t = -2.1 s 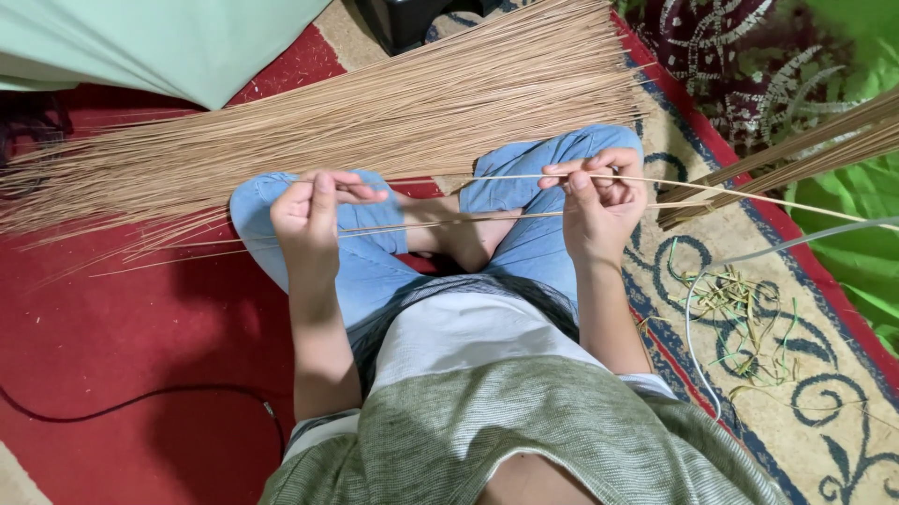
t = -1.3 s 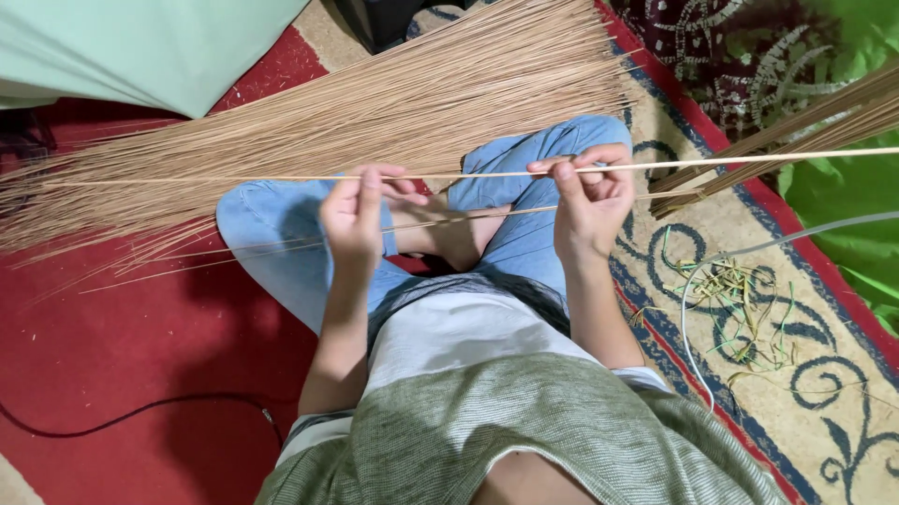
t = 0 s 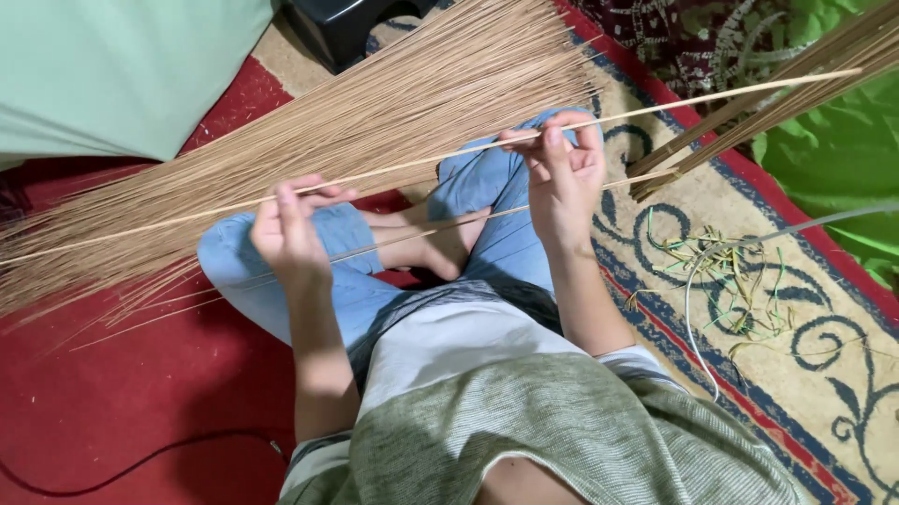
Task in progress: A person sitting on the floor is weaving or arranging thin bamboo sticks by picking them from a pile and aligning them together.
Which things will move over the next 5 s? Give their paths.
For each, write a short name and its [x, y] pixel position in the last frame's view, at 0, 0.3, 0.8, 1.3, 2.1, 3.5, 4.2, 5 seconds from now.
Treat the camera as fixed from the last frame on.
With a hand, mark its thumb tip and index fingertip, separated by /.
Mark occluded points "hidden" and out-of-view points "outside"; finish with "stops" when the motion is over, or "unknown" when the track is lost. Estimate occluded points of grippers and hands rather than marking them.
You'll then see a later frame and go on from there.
long thin bamboo stick: [382, 171] [355, 199] [385, 209] [262, 218] [107, 303] [77, 299] [96, 292] [76, 297]
left hand: [275, 193]/[316, 184] [356, 192]/[388, 179] [356, 203]/[388, 201] [267, 207]/[305, 193] [362, 209]/[389, 205] [321, 207]/[348, 202] [347, 202]/[372, 197] [338, 201]/[362, 196]
right hand: [553, 130]/[554, 124] [533, 147]/[515, 150] [517, 157]/[500, 163] [591, 124]/[578, 122] [498, 168]/[476, 175] [515, 163]/[500, 152] [476, 177]/[465, 176] [518, 155]/[508, 143]

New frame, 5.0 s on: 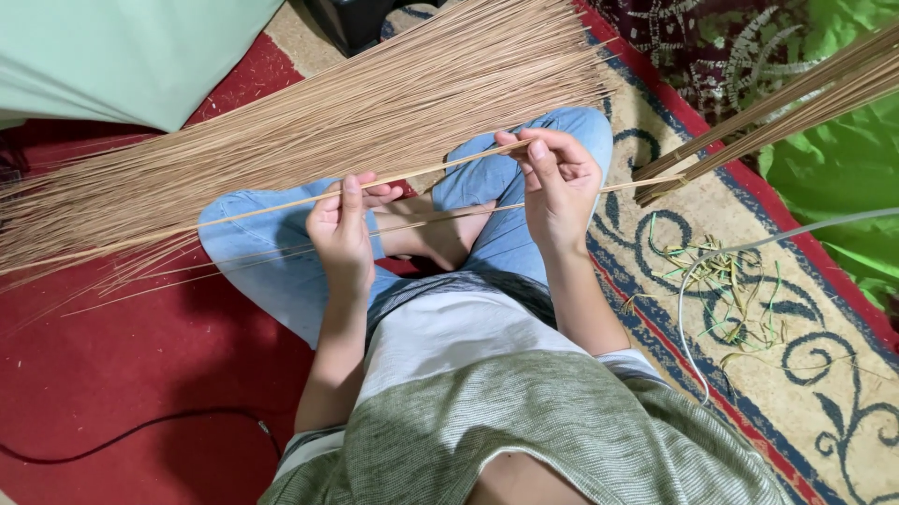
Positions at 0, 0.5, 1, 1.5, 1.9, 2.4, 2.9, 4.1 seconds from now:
long thin bamboo stick: [79, 254] [79, 253] [73, 247] [79, 247] [108, 256] [227, 215] [328, 185] [632, 159]
left hand: [349, 180]/[372, 177] [338, 185]/[363, 180] [338, 183]/[363, 180] [340, 182]/[364, 183] [346, 183]/[367, 182] [379, 183]/[398, 183] [343, 177]/[374, 172] [310, 181]/[329, 171]
right hand: [533, 144]/[524, 131] [547, 148]/[521, 144] [519, 161]/[508, 144] [508, 163]/[510, 146] [518, 151]/[522, 136] [502, 161]/[500, 158] [599, 141]/[582, 145] [600, 145]/[617, 145]

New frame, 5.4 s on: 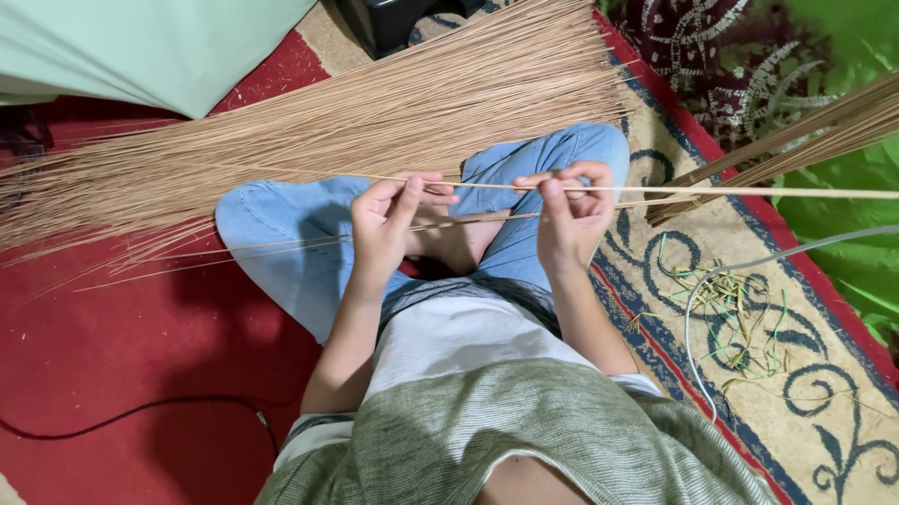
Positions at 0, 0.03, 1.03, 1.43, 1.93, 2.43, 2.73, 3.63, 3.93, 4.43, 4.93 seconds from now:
long thin bamboo stick: [660, 189] [667, 198] [693, 213] [691, 169] [665, 171] [629, 161] [603, 169] [358, 163] [285, 173] [186, 206] [200, 191]
left hand: [415, 178]/[437, 180] [421, 179]/[443, 179] [409, 184]/[438, 186] [392, 186]/[415, 198] [367, 178]/[401, 183] [277, 174]/[316, 174] [391, 180]/[423, 195] [286, 170]/[314, 163] [358, 164]/[380, 161] [401, 168]/[435, 170] [371, 166]/[397, 164]
right hand: [558, 177]/[575, 175] [542, 180]/[557, 178] [526, 181]/[549, 184] [553, 162]/[574, 158] [545, 169]/[560, 164] [577, 159]/[596, 140] [514, 175]/[536, 169] [598, 142]/[612, 136] [567, 151]/[567, 147] [540, 162]/[532, 161] [553, 151]/[554, 150]

